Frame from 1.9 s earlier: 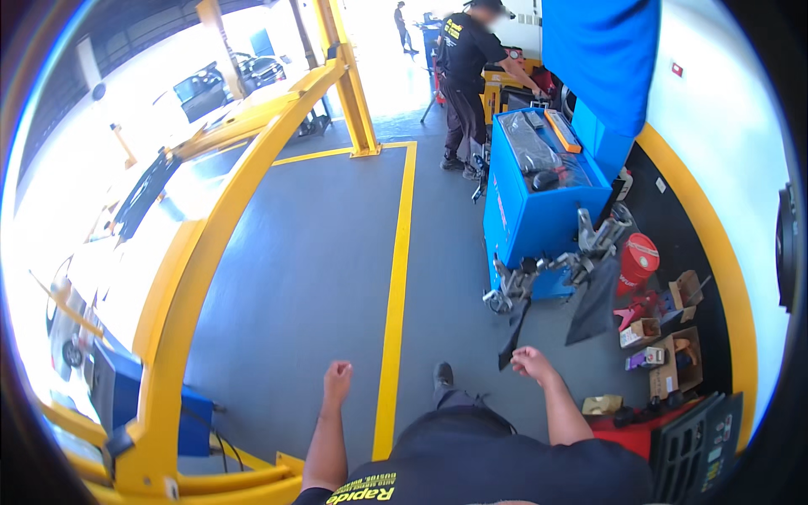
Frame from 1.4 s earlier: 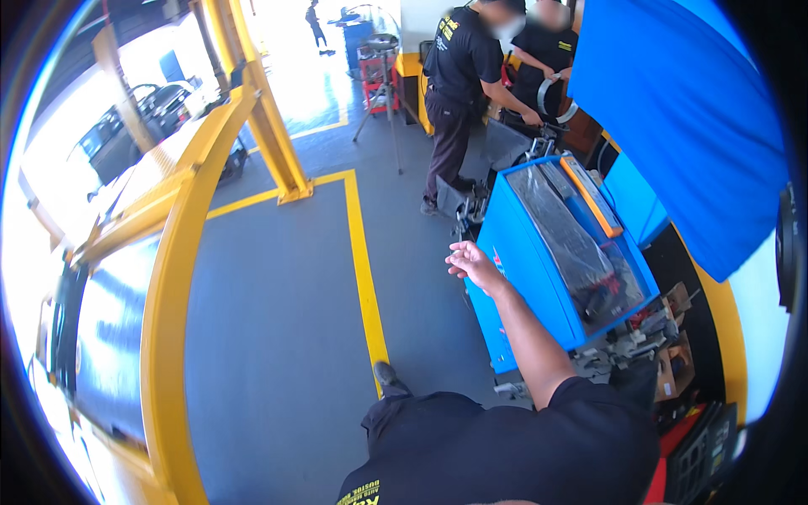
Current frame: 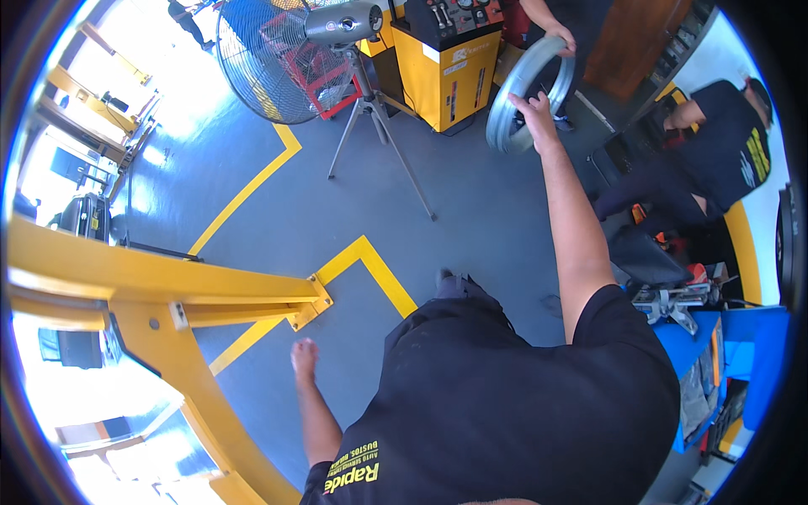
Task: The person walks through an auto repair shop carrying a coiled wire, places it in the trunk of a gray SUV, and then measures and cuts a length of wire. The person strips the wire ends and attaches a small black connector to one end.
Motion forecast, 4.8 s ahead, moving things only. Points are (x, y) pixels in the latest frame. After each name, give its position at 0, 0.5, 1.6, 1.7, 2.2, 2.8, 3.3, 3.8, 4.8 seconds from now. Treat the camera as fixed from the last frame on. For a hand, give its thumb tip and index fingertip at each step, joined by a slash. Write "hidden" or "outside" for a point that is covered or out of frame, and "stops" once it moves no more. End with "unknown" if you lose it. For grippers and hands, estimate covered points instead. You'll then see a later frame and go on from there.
coil of silver wire: (530, 95) (504, 177) (256, 155) (248, 150) (187, 125) (141, 156) (115, 187) (103, 236) (93, 297)
left hand: (309, 339)/(311, 342) (352, 324)/(352, 336) (188, 223)/(191, 228) (185, 227)/(188, 231) (148, 175)/(151, 179) (131, 222)/(133, 223) (121, 239)/(124, 240) (103, 271)/(103, 271) (95, 348)/(95, 348)
right hand: (510, 96)/(540, 94) (516, 168)/(519, 171) (258, 158)/(264, 157) (251, 155)/(257, 153) (188, 126)/(193, 120) (143, 153)/(145, 152) (115, 185)/(117, 183) (103, 231)/(105, 229) (93, 294)/(94, 292)

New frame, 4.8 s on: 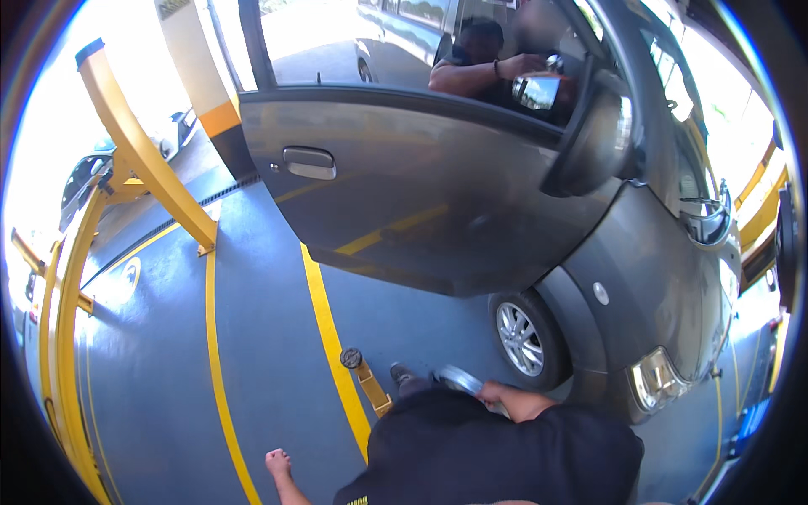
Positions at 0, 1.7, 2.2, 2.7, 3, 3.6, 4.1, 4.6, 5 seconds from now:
coil of silver wire: (465, 383) (281, 237) (276, 218) (263, 221) (274, 208) (316, 154) (335, 128) (345, 86) (331, 33)
left hand: (281, 447)/(282, 448) (206, 221)/(206, 224) (230, 180)/(232, 180) (262, 155)/(262, 156) (287, 139)/(286, 140) (306, 118)/(304, 120) (297, 96)/(295, 98) (276, 103)/(274, 105) (312, 58)/(312, 61)
right hand: (472, 397)/(477, 402) (273, 237)/(275, 243) (263, 213)/(266, 222) (251, 213)/(250, 223) (267, 199)/(264, 206) (302, 150)/(304, 159) (325, 123)/(326, 129) (341, 83)/(344, 84) (335, 31)/(337, 32)

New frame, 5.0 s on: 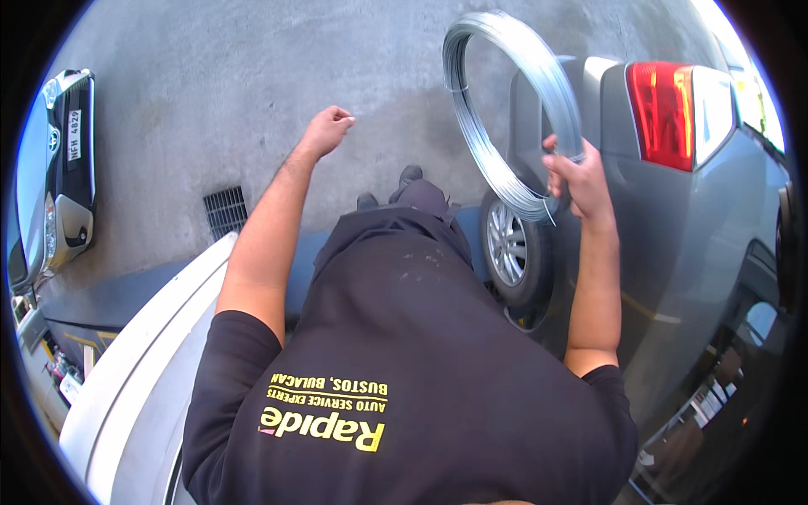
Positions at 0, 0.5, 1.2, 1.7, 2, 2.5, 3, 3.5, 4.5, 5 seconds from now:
coil of silver wire: (511, 116) hidden outside (678, 81) (664, 125) (626, 158) (633, 164) stops
beige and black cloth: hidden hidden (644, 139) (644, 139) (644, 139) (644, 139) (647, 160) (673, 131) (670, 135) (651, 146)
left hand: (351, 116)/(346, 118) outside outside (680, 64)/(669, 59) (679, 124)/(670, 113) (652, 155)/(641, 140) (655, 155)/(642, 140) (678, 137)/(677, 154) (672, 141)/(662, 139) (665, 140)/(658, 155)

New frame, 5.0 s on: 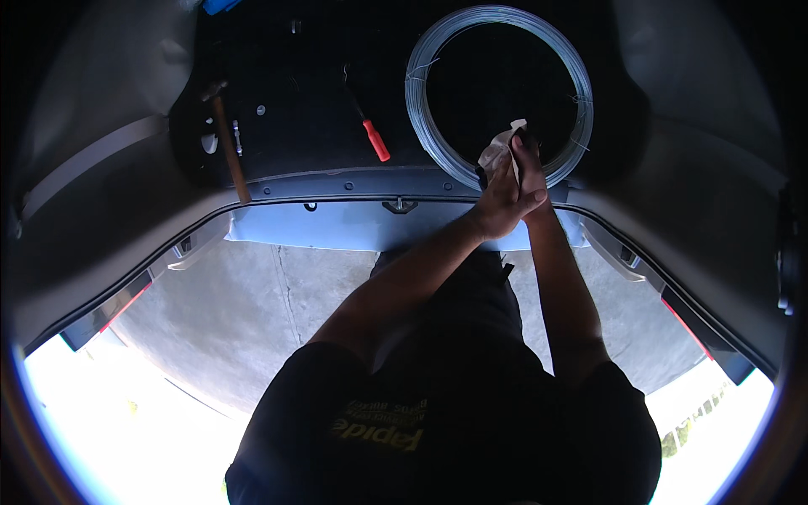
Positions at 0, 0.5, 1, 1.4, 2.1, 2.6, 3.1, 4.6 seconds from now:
coil of silver wire: (499, 98) (504, 101) (514, 106) (580, 91) (621, 81) (607, 99) (597, 101) (551, 56)
beige and black cloth: (508, 151) (523, 132) stops
left hand: (535, 184)/(520, 141) (425, 114)/(404, 105) (416, 146)/(420, 140) (453, 171)/(455, 159) (432, 204)/(427, 198) (519, 173)/(512, 164) (571, 113)/(570, 109) (613, 7)/(612, 27)
right hand: (509, 153)/(521, 124) (451, 137)/(461, 112) (447, 158)/(452, 131) (580, 132)/(580, 109) (687, 106)/(674, 85) (656, 151)/(655, 120) (671, 136)/(673, 108) (593, 210)/(597, 200)

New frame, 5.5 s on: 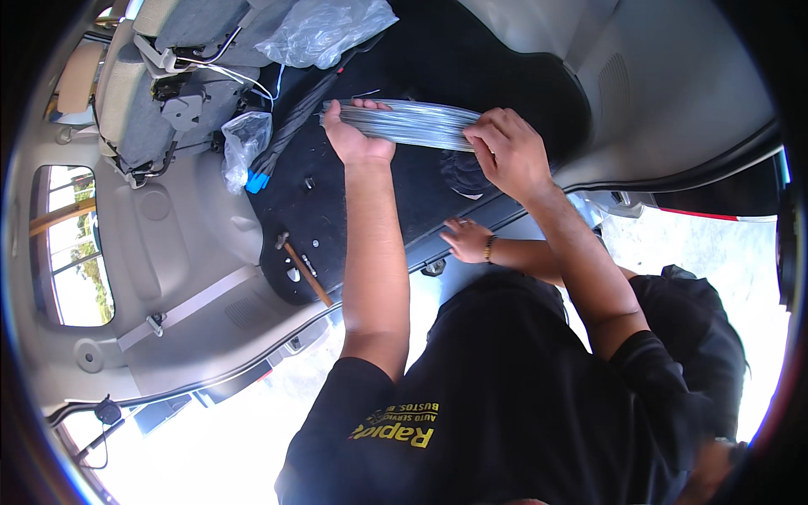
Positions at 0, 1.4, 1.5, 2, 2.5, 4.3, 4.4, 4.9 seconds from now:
coil of silver wire: (410, 125) (394, 135) (399, 136) (412, 132) (419, 121) (390, 136) (388, 135) (378, 161)
left hand: (331, 105)/(350, 105) (340, 116)/(362, 119) (340, 117)/(363, 118) (345, 110)/(368, 109) (326, 108)/(362, 90) (321, 132)/(328, 134) (319, 130)/(326, 134) (303, 185)/(310, 179)
right hand: (473, 137)/(472, 131) (405, 133)/(404, 134) (406, 132)/(406, 134) (418, 119)/(419, 112) (410, 111)/(403, 104) (483, 136)/(480, 131) (482, 134)/(480, 129) (513, 147)/(500, 140)

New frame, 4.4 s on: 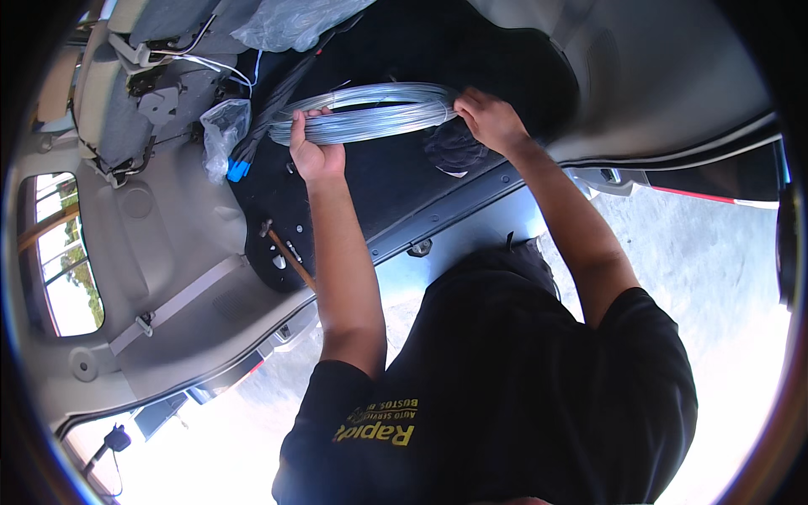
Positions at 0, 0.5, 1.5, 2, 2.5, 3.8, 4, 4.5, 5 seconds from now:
coil of silver wire: (366, 114) (357, 141) (376, 167) stops
left hand: (294, 112)/(301, 115) (280, 169)/(287, 162) (370, 218)/(366, 219) (367, 240)/(358, 238) (419, 286)/(408, 272) (385, 346)/(381, 345) (383, 337)/(378, 334) (377, 339)/(375, 330) (325, 335)/(324, 327)
right hand: (464, 111)/(461, 105) (497, 124)/(483, 117) (477, 22)/(485, 19) (497, 71)/(495, 51) (499, 104)/(493, 85) (397, 339)/(396, 332) (391, 332)/(390, 326) (385, 335)/(383, 327) (342, 322)/(340, 314)

